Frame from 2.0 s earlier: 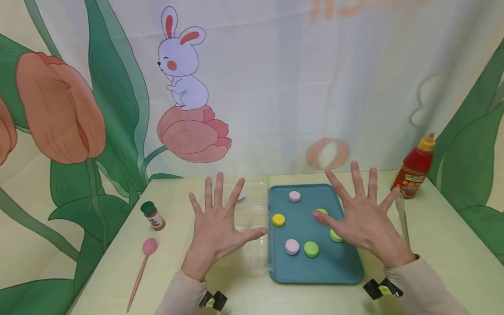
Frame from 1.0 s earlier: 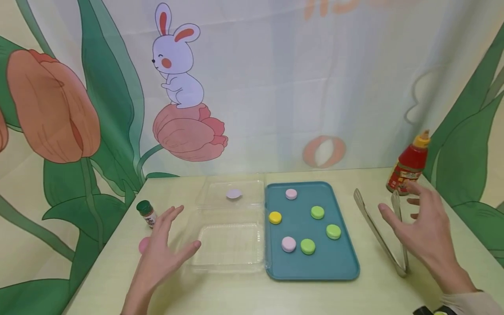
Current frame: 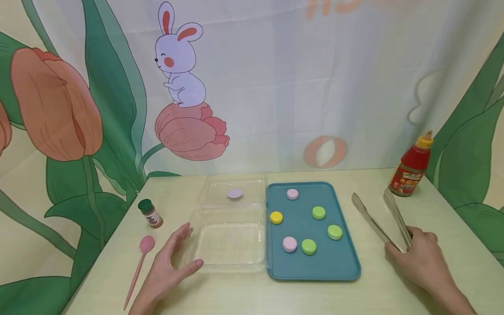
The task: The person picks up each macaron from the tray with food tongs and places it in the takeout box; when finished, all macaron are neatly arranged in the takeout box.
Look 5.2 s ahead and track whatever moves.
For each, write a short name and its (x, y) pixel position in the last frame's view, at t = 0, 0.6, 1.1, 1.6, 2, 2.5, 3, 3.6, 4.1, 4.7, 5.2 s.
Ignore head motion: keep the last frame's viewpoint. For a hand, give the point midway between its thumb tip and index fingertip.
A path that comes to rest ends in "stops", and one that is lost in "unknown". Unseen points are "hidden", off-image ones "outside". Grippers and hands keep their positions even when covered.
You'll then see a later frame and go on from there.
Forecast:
metal food tongs: (389, 227) (377, 222) (370, 244) (368, 246) (369, 246) (353, 236) (304, 219) (250, 218) (233, 229) (233, 229) (240, 211)
green macaron: (335, 232) (335, 232) (335, 232) (335, 231) (334, 228) (320, 218) (276, 205) (227, 213) (216, 227) (216, 235) (216, 235)
right hand: (387, 229) (374, 226) (369, 248) (368, 252) (368, 250) (356, 240) (314, 220) (267, 220) (251, 228) (250, 228) (259, 217)

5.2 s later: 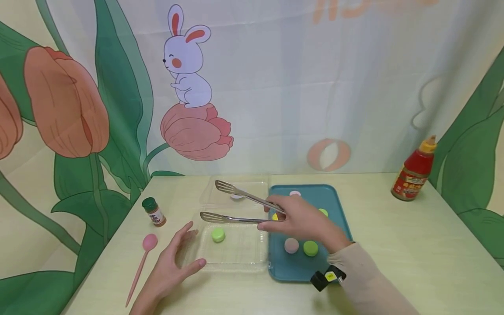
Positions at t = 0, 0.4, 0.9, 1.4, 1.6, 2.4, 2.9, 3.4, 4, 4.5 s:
metal food tongs: (245, 208) (273, 196) (326, 196) (347, 216) (350, 221) (350, 224) (340, 214) (309, 210) (275, 219) (261, 227)
green macaron: (323, 214) (323, 214) (323, 214) (323, 214) (323, 214) (321, 213) (311, 203) (278, 201) (249, 215) (239, 227)
right hand: (261, 217) (285, 207) (333, 211) (351, 226) (354, 229) (351, 230) (344, 224) (318, 217) (289, 224) (273, 228)

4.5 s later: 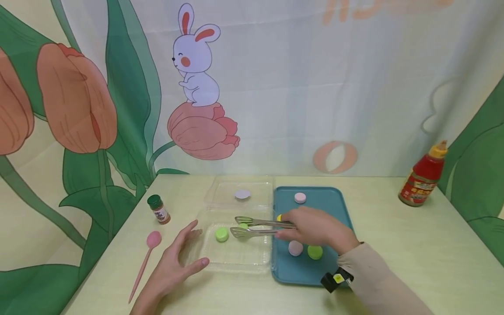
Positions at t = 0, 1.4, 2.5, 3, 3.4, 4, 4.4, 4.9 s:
metal food tongs: (265, 227) (268, 207) (343, 226) (356, 250) (354, 256) (354, 252) (347, 235) (314, 221)
green macaron: (315, 251) (315, 251) (315, 251) (315, 251) (315, 251) (317, 244) (308, 223) (279, 212)
right hand: (278, 230) (287, 221) (354, 236) (366, 256) (364, 260) (362, 258) (356, 242) (326, 228)

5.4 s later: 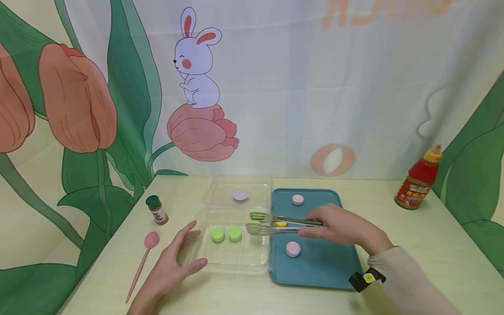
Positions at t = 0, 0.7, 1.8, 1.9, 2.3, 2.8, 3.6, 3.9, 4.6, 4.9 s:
metal food tongs: (285, 225) (276, 226) (294, 203) (299, 200) (320, 199) (323, 203) (319, 210) (320, 207) (293, 209) (268, 225)
green macaron: (257, 222) (252, 229) (254, 234) stops
pink macaron: (298, 199) (298, 199) (298, 199) (298, 199) (298, 199) (298, 199) (299, 198) (299, 195) (266, 190) (238, 213)
right hand: (303, 228) (286, 229) (307, 217) (312, 215) (326, 211) (325, 214) (322, 222) (320, 218) (302, 222) (283, 237)

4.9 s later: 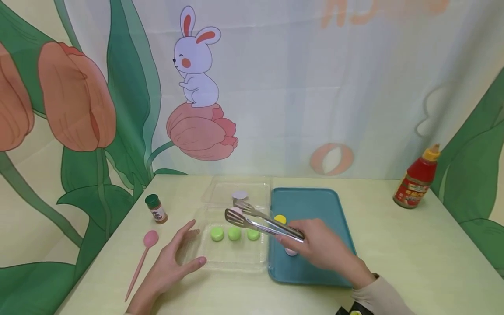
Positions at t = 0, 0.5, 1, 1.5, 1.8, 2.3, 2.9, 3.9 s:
metal food tongs: (267, 224) (242, 246) (239, 249) (239, 250) (241, 244) (287, 212) (322, 229) (310, 226)
pink macaron: (237, 212) (213, 243) (212, 249) (212, 254) stops
right hand: (282, 235) (259, 248) (257, 249) (254, 251) (257, 247) (297, 216) (325, 227) (313, 229)

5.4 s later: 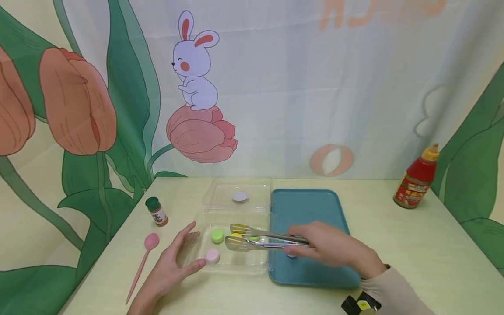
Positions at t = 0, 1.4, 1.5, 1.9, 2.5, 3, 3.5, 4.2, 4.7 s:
metal food tongs: (269, 241) (259, 251) (259, 251) (269, 242) (318, 236) (330, 254) (328, 255) (331, 246) (304, 246)
yellow macaron: (236, 237) (232, 254) stops
pink macaron: (291, 252) (291, 252) (291, 252) (291, 252) (291, 252) (291, 252) (293, 248) (294, 235) (267, 238)
right hand: (284, 243) (273, 252) (274, 251) (285, 244) (331, 244) (339, 258) (336, 260) (339, 253) (320, 253)

